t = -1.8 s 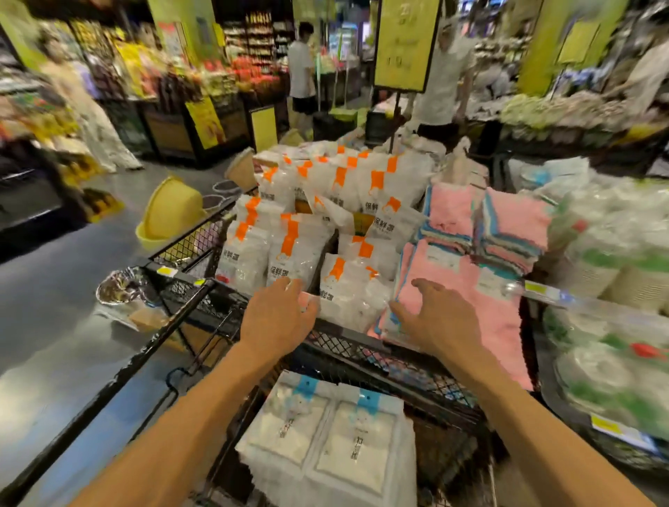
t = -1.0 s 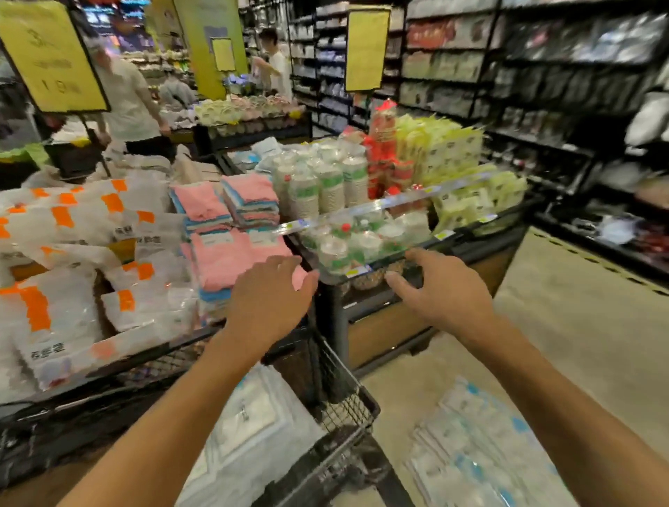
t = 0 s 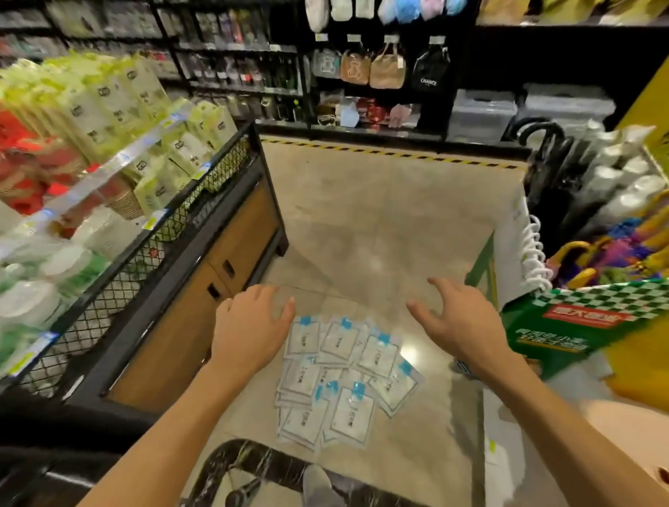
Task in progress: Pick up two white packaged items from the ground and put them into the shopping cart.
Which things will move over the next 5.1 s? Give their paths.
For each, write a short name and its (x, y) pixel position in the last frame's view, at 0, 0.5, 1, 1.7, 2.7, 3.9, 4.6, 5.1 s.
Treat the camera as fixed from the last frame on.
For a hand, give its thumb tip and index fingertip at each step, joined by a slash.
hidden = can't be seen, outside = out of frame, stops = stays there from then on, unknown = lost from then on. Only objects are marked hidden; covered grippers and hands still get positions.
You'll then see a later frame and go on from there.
white cloth packet with blue tab: (340, 341) (340, 341) (340, 341) (341, 342) (303, 295) outside hidden hidden
white cloth packet with blue tab: (377, 355) (377, 355) (377, 355) (379, 355) (359, 293) (69, 293) outside outside
left hand: (291, 298)/(277, 288) (324, 285)/(314, 285) (334, 326)/(326, 321) (335, 336)/(325, 333) (295, 300)/(292, 292) outside unknown
right hand: (407, 297)/(428, 274) (404, 296)/(425, 286) (387, 333)/(405, 328) (381, 353)/(400, 354) (367, 284)/(368, 280) (54, 254)/(38, 248) outside outside

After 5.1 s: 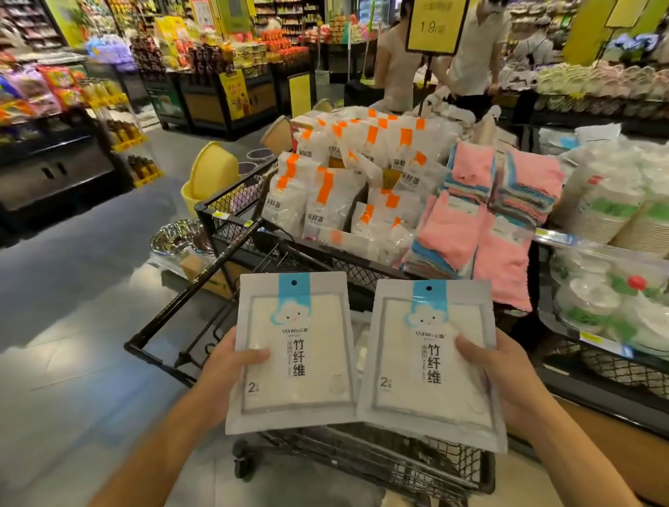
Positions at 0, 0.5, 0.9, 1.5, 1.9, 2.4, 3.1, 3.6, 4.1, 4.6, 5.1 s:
white cloth packet with blue tab: (294, 352) (304, 329) (315, 326) (325, 337) (327, 330) stops
white cloth packet with blue tab: (432, 362) (407, 334) (382, 337) (376, 351) (374, 343) (377, 339) (377, 339) (377, 339) hidden hidden hidden
left hand: (271, 355)/(267, 329) (286, 328)/(284, 316) (302, 322)/(302, 314) (314, 324)/(314, 316) (322, 314)/(318, 307) (334, 273)/(327, 257) (404, 228)/(402, 203) (615, 461)/(616, 403) outside outside outside
right hand: (457, 340)/(456, 326) (425, 325)/(429, 319) (396, 332)/(403, 329) (383, 348)/(404, 345) (385, 338)/(407, 332) (392, 284)/(412, 279) (470, 247)/(515, 236) outside unknown

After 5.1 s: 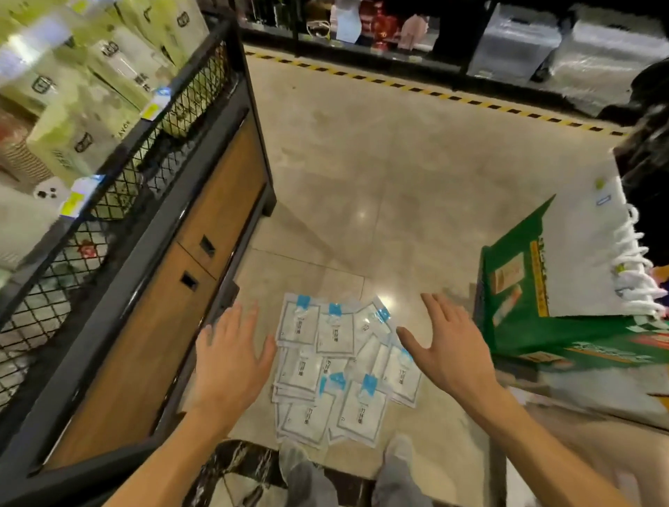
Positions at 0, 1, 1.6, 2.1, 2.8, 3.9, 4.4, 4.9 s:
white cloth packet with blue tab: (299, 322) (299, 322) (298, 321) (284, 321) (157, 334) hidden hidden hidden
white cloth packet with blue tab: (336, 331) (336, 331) (339, 330) (340, 318) (290, 283) hidden hidden hidden
left hand: (270, 333)/(253, 307) (291, 322)/(278, 314) (291, 320)/(282, 321) (276, 323)/(271, 315) (137, 349)/(122, 332) unknown
right hand: (399, 326)/(426, 294) (337, 327)/(359, 314) (346, 326)/(355, 322) (349, 310)/(350, 302) (307, 262)/(302, 246) unknown

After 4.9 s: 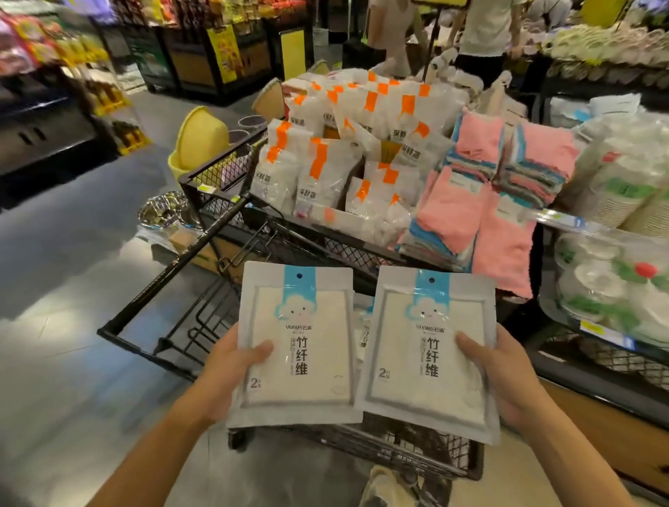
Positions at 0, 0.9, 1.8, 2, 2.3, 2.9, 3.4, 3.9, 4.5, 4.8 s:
white cloth packet with blue tab: (298, 345) (305, 301) (317, 320) (318, 314) (323, 309) (323, 309) (323, 309) (323, 309) hidden hidden
white cloth packet with blue tab: (431, 352) (378, 312) (371, 333) (369, 330) (371, 334) (371, 334) (371, 334) (371, 334) hidden hidden
left hand: (271, 346)/(272, 324) (292, 297)/(290, 289) (306, 312)/(306, 299) (311, 301)/(308, 288) (320, 282)/(313, 269) (366, 243)/(357, 224) (442, 300)/(444, 271) outside outside outside
right hand: (458, 335)/(460, 317) (392, 304)/(399, 299) (382, 332)/(400, 326) (381, 326)/(399, 320) (386, 305)/(402, 297) (439, 259)/(454, 242) (541, 360)/(588, 347) outside unknown

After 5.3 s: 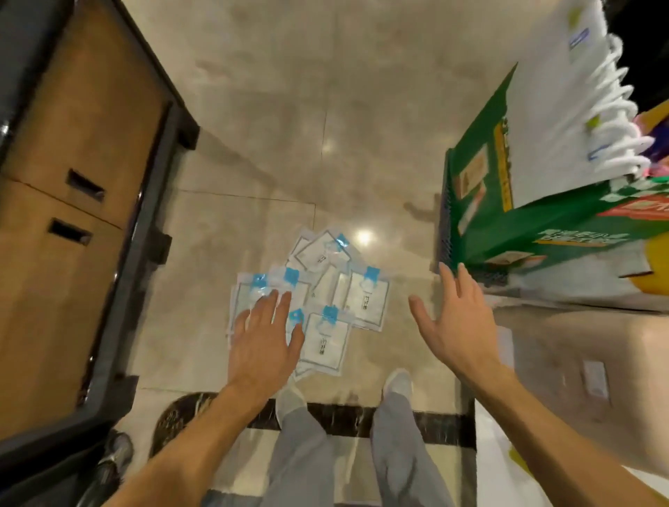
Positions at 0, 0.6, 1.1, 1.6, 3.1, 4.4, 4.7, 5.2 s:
white cloth packet with blue tab: (325, 341) (325, 341) (327, 338) (313, 313) hidden hidden hidden hidden
left hand: (299, 322)/(283, 292) (318, 321)/(304, 310) (322, 325)/(305, 319) (304, 312)/(300, 298) unknown
right hand: (414, 295)/(446, 263) (374, 298)/(396, 286) (375, 300)/(392, 294) (384, 299)/(388, 289) unknown

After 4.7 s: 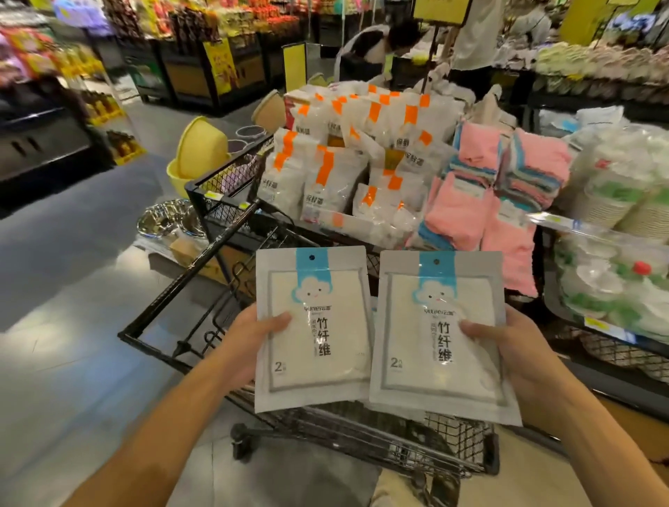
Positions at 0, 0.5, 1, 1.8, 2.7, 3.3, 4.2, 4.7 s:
white cloth packet with blue tab: (316, 328) (326, 308) (322, 316) (324, 318) (343, 305) hidden hidden hidden
white cloth packet with blue tab: (441, 335) (426, 314) (387, 328) (377, 327) (392, 311) hidden hidden hidden
left hand: (290, 318)/(292, 302) (306, 300)/(308, 295) (310, 304)/(311, 300) (318, 308)/(314, 297) (402, 252)/(392, 240) (538, 337)/(536, 316) outside outside
right hand: (460, 325)/(463, 305) (439, 315)/(442, 302) (399, 328)/(406, 322) (388, 327)/(411, 316) (456, 266)/(478, 263) (633, 406)/outside unknown

